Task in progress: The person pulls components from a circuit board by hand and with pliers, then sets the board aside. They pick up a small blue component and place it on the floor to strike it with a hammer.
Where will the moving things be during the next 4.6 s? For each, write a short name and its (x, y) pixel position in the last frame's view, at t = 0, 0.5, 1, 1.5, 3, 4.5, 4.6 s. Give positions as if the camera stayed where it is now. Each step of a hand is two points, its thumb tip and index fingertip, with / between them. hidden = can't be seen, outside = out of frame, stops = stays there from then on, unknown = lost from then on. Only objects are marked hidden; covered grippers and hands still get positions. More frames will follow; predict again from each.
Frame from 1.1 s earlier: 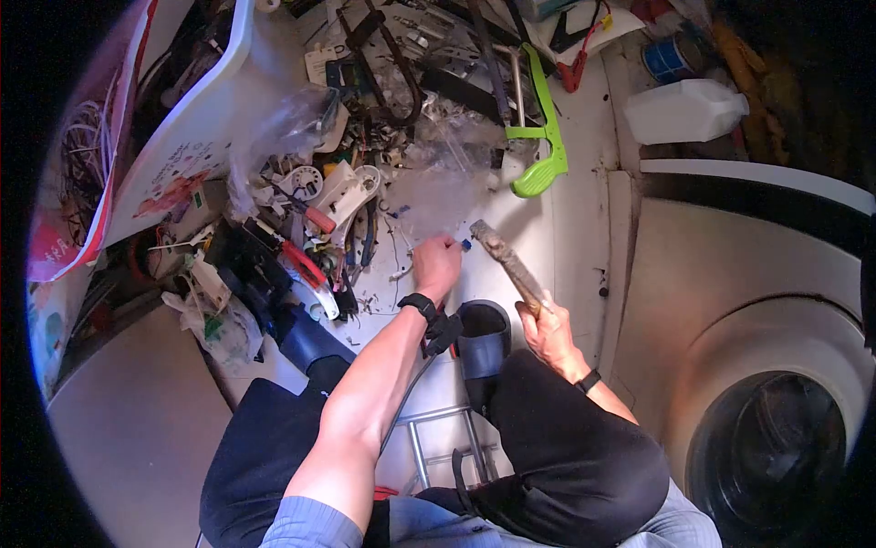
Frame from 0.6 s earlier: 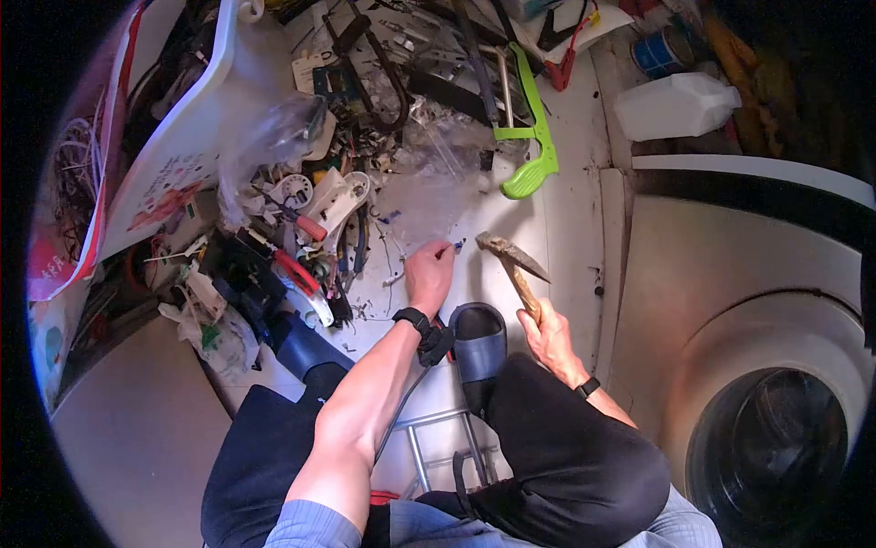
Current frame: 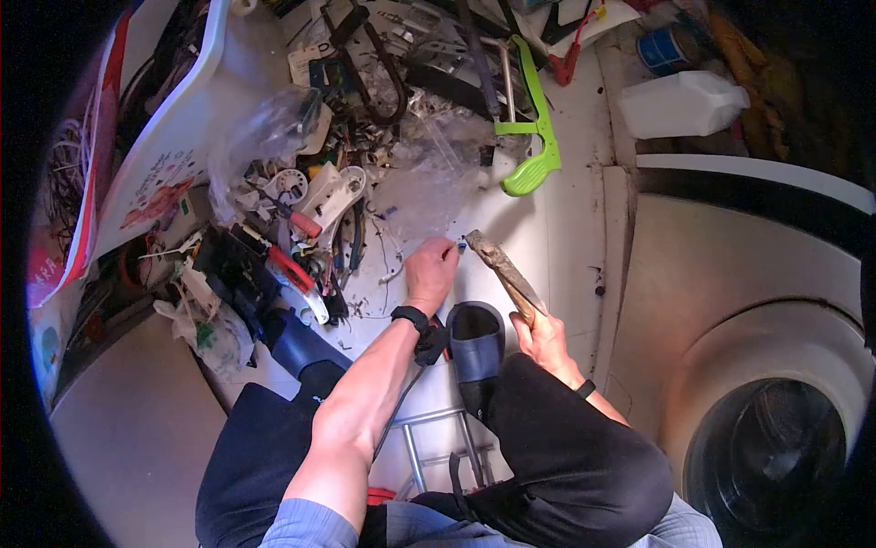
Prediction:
wooden-handled hammer: (509, 278) (506, 271) (485, 268) (487, 241) (496, 270) stops
small blue component: (461, 247) (468, 255) (484, 302) (484, 287) (459, 247) stops
left hand: (454, 248)/(450, 246) (462, 256)/(463, 260) (475, 292)/(476, 294) (480, 296)/(476, 281) (457, 250)/(457, 243) stops
right hand: (512, 315)/(524, 311) (507, 316)/(517, 312) (491, 313)/(489, 292) (491, 290)/(491, 290) (506, 298)/(511, 292) stops

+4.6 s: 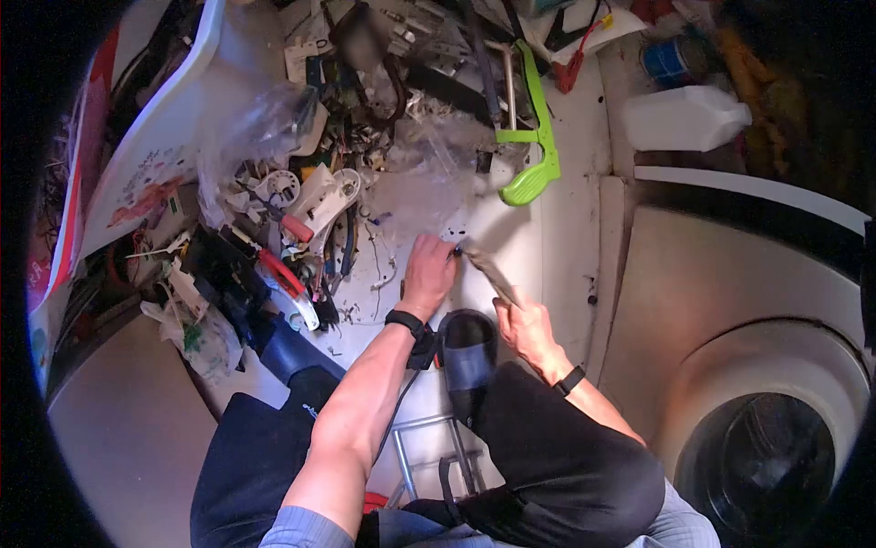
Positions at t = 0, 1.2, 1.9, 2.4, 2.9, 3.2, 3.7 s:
wooden-handled hammer: (495, 278) (500, 278) (493, 270) (486, 271) (508, 266) (499, 266) (515, 279)

